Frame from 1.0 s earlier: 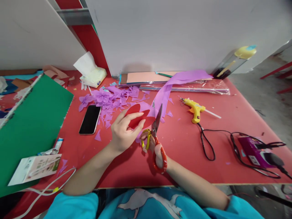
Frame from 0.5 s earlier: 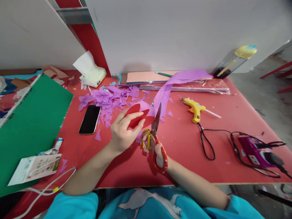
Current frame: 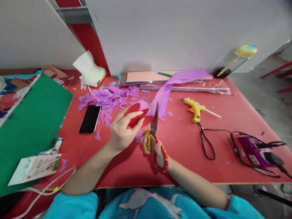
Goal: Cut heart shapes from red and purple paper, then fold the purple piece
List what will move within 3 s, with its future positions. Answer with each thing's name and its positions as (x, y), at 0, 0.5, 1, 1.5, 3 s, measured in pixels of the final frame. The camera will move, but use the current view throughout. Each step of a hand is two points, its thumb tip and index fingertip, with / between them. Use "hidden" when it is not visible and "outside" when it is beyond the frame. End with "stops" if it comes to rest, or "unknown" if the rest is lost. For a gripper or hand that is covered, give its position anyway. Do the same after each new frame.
scissors with red and yellow handles: (153, 134) (153, 134) hidden hidden (182, 117)
red paper heart with purple paper layer: (137, 116) (138, 114) (136, 112) (147, 131) (159, 127)
left hand: (141, 117)/(141, 114) (139, 116)/(140, 111) (136, 115)/(137, 108) (149, 135)/(153, 128) (155, 133)/(157, 132)

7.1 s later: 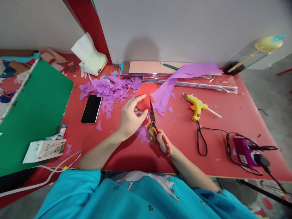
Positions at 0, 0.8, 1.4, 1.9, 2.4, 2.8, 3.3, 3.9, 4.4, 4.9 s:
scissors with red and yellow handles: (154, 125) (154, 125) (153, 126) (154, 126) (170, 118) (173, 120) (158, 125) (157, 123) (156, 128) (156, 127)
red paper heart with purple paper layer: (146, 97) (147, 97) (146, 98) (147, 97) (154, 110) (152, 120) (144, 130) (134, 111) (137, 111) (138, 107)
left hand: (146, 111)/(146, 96) (147, 111)/(147, 96) (145, 112)/(146, 96) (146, 110)/(145, 94) (154, 122)/(154, 108) (154, 132)/(152, 119) (146, 128)/(145, 126) (133, 108)/(129, 105) (137, 108)/(134, 107) (137, 106)/(131, 97)
right hand: (160, 133)/(154, 138) (160, 132)/(154, 138) (158, 132)/(154, 138) (160, 132)/(150, 138) (158, 123)/(159, 123) (154, 123)/(163, 122) (149, 132)/(152, 129) (155, 132)/(150, 129) (159, 139)/(147, 132) (165, 137)/(147, 135)

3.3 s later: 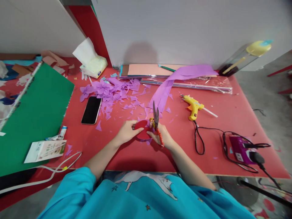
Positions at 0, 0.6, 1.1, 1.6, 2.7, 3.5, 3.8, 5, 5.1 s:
red paper heart with purple paper layer: (143, 130) (133, 111) (136, 111) (137, 108) (141, 113) (138, 114) (140, 114) (150, 114) (150, 114)
left hand: (145, 128)/(144, 126) (132, 108)/(128, 105) (136, 108)/(133, 107) (136, 106)/(129, 97) (140, 110)/(135, 100) (138, 111)/(135, 101) (140, 111)/(136, 102) (147, 114)/(140, 104) (148, 114)/(141, 104)
right hand: (148, 132)/(151, 129) (153, 131)/(149, 129) (157, 137)/(146, 132) (162, 136)/(146, 134) (159, 137)/(146, 134) (157, 140)/(145, 134) (158, 139)/(145, 134) (165, 133)/(144, 132) (164, 133)/(144, 132)

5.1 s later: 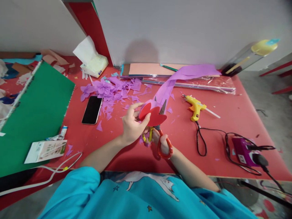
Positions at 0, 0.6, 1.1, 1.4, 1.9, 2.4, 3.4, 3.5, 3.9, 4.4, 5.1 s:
red paper heart with purple paper layer: (152, 115) (153, 116) (153, 116) (154, 116) (154, 116) (153, 116) (155, 118) (155, 118) (155, 118) (154, 117) (145, 113)
left hand: (150, 115)/(143, 105) (149, 115)/(148, 113) (149, 115)/(149, 113) (149, 116)/(148, 112) (149, 115)/(148, 113) (148, 115)/(148, 113) (151, 116)/(150, 115) (151, 116)/(150, 115) (151, 116)/(149, 117) (149, 115)/(149, 113) (144, 112)/(143, 105)
right hand: (166, 134)/(145, 133) (166, 135)/(148, 136) (165, 133)/(149, 137) (163, 134)/(149, 137) (163, 133)/(151, 137) (163, 131)/(150, 135) (165, 131)/(148, 133) (165, 131)/(148, 132) (164, 131)/(149, 134) (162, 130)/(152, 134) (157, 126)/(155, 136)

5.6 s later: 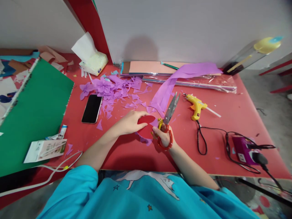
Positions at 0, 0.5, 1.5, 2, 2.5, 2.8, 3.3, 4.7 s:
scissors with red and yellow handles: (166, 122) (169, 121) (172, 122) (175, 122) (175, 122) (175, 122) (175, 123) (171, 125)
red paper heart with purple paper layer: (147, 127) (149, 130) (149, 130) (152, 128) (152, 128) (152, 128) (152, 129) (153, 115)
left hand: (146, 123)/(151, 117) (148, 123)/(150, 123) (148, 125)/(152, 123) (147, 124)/(149, 120) (146, 124)/(148, 120) (147, 124)/(148, 121) (149, 123)/(155, 123) (148, 115)/(152, 109)
right hand: (153, 126)/(156, 130) (156, 123)/(157, 126) (157, 123)/(158, 126) (160, 121)/(160, 125) (160, 121)/(160, 125) (159, 122)/(161, 126) (159, 122)/(160, 125) (156, 125)/(156, 129)

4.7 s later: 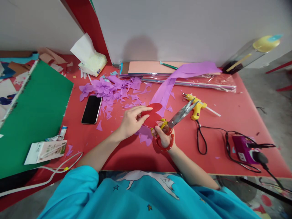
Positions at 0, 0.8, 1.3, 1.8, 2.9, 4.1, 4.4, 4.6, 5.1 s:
scissors with red and yellow handles: (170, 125) (173, 124) (175, 124) (177, 124) hidden (155, 126) stops
red paper heart with purple paper layer: (152, 115) (153, 121) (153, 123) (153, 129) (138, 106) (143, 110) (143, 109) (142, 109) (139, 110)
left hand: (147, 115)/(151, 109) (149, 120)/(155, 114) (148, 122)/(155, 116) (149, 126)/(157, 122) (139, 108)/(138, 100) (145, 112)/(146, 104) (144, 111)/(145, 103) (143, 111)/(144, 101) (140, 111)/(143, 101)
right hand: (156, 125)/(155, 129) (158, 124)/(158, 128) (160, 124)/(160, 126) (162, 121)/(161, 125) unknown

